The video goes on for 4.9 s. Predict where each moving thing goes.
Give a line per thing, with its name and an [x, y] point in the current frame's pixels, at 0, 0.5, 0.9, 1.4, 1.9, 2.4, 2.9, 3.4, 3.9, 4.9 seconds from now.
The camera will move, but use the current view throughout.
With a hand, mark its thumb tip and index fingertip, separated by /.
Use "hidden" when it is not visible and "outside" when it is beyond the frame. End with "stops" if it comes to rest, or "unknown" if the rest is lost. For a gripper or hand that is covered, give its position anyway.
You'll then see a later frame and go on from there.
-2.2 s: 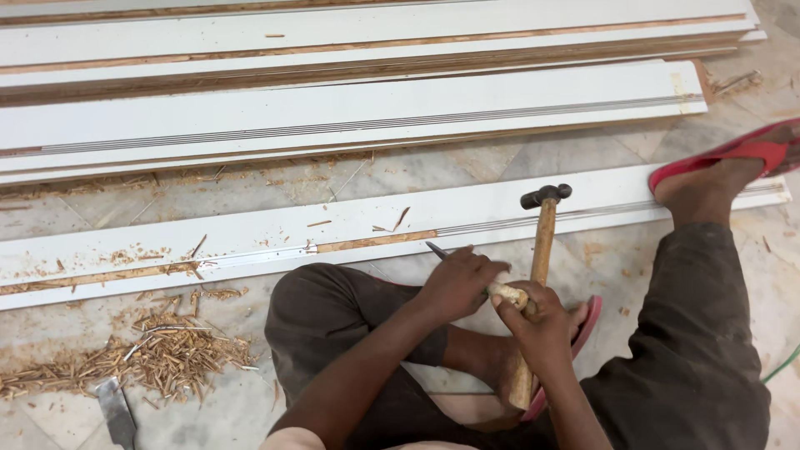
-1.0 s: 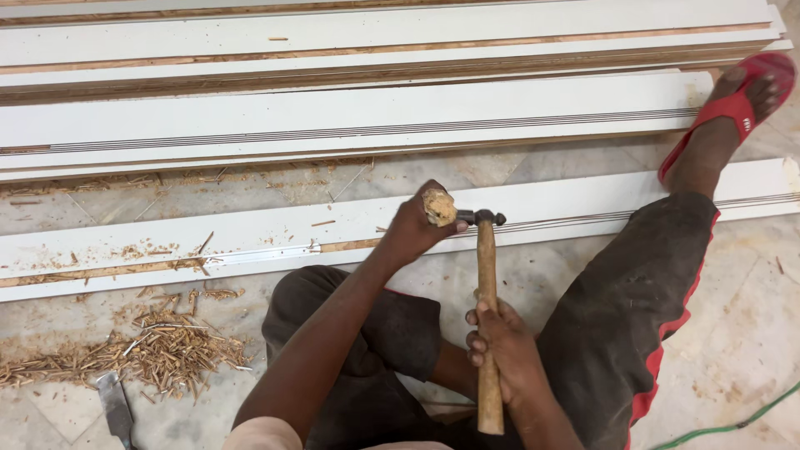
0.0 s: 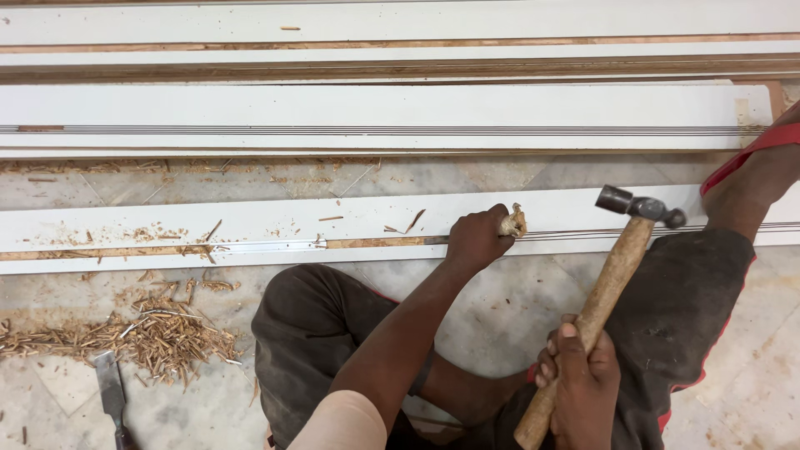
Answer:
ball-peen hammer with wooden handle: [598, 306] [582, 311] [573, 314] [586, 309] [587, 312] [531, 322] [601, 308] [584, 311] [529, 321] [528, 339]
chisel with frayed pale wooden handle: [478, 231] [478, 231] [460, 236] [453, 236] [452, 233] [454, 237] [457, 237] [456, 235] [455, 238] [359, 219]
left hand: [511, 238]/[501, 224] [508, 244]/[500, 227] [492, 245]/[484, 230] [486, 242]/[476, 225] [486, 238]/[476, 223] [478, 247]/[469, 233] [488, 247]/[480, 233] [489, 242]/[478, 227] [488, 248]/[478, 233] [388, 233]/[390, 219]
right hand: [564, 327]/[557, 324] [545, 334]/[542, 330] [547, 328]/[542, 328] [556, 334]/[555, 326] [543, 334]/[546, 328] [521, 336]/[520, 337] [575, 324]/[573, 318] [547, 335]/[550, 330] [522, 339]/[522, 337] [513, 335]/[512, 337]

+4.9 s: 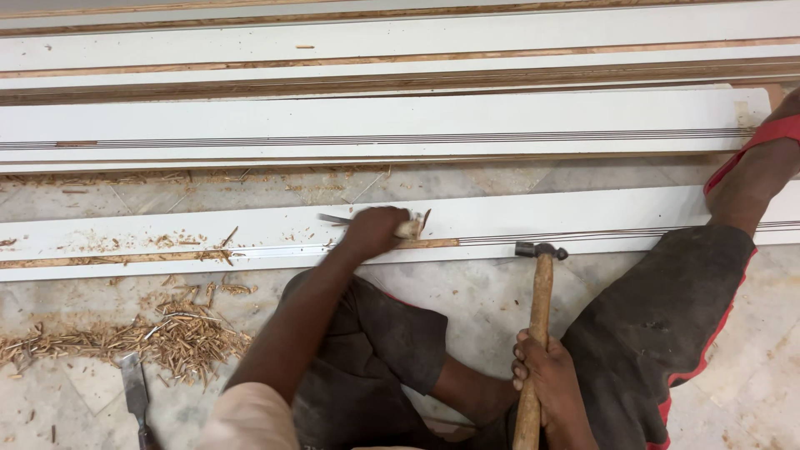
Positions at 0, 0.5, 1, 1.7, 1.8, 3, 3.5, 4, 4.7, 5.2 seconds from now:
ball-peen hammer with wooden handle: [538, 340] [522, 346] [518, 342] [524, 343] [525, 342] [524, 341] [524, 334] [541, 347] [498, 352] [495, 346]
chisel with frayed pale wooden handle: [371, 225] [268, 257] [340, 165] [418, 213] [417, 204] [406, 157] [451, 213] [439, 219] stops
short silver metal channel strip: [285, 251] [295, 253] [338, 165] [422, 147] [419, 146] [393, 147] [444, 118] stops
long white plank with partly chiseled groove: [402, 244] [402, 244] [402, 244] [402, 244] [402, 244] [402, 244] [407, 223] [404, 229] [331, 251] [331, 251]
left hand: [399, 238]/[401, 225] [302, 266]/[300, 243] [361, 169]/[366, 164] [441, 217]/[458, 194] [441, 207]/[453, 186] [422, 165]/[431, 160] [483, 249]/[503, 191] [471, 258]/[484, 196] [455, 239]/[447, 203] [455, 231]/[454, 217]
right hand: [522, 336]/[521, 338] [506, 339]/[507, 346] [500, 339]/[502, 348] [508, 336]/[508, 341] [508, 337]/[509, 341] [506, 336]/[508, 342] [509, 329]/[509, 334] [525, 341]/[527, 344] [483, 346]/[485, 345] [480, 346]/[485, 340]

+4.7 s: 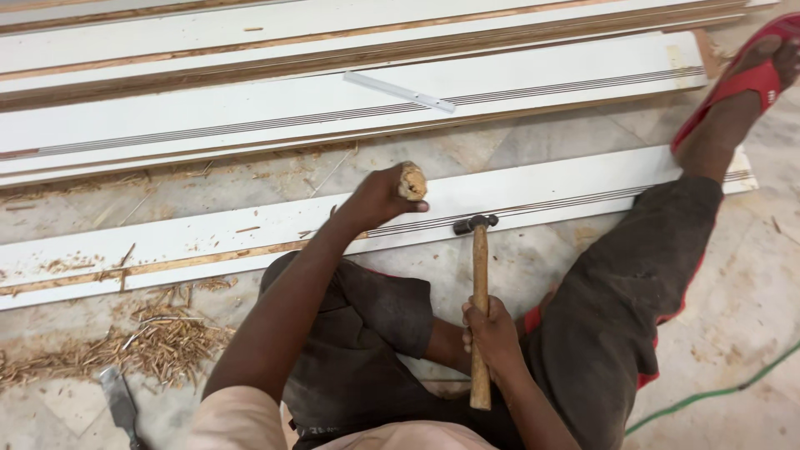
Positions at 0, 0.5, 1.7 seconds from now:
left hand: [425, 206]/[412, 173] [424, 198]/[421, 185] [431, 207]/[427, 198]

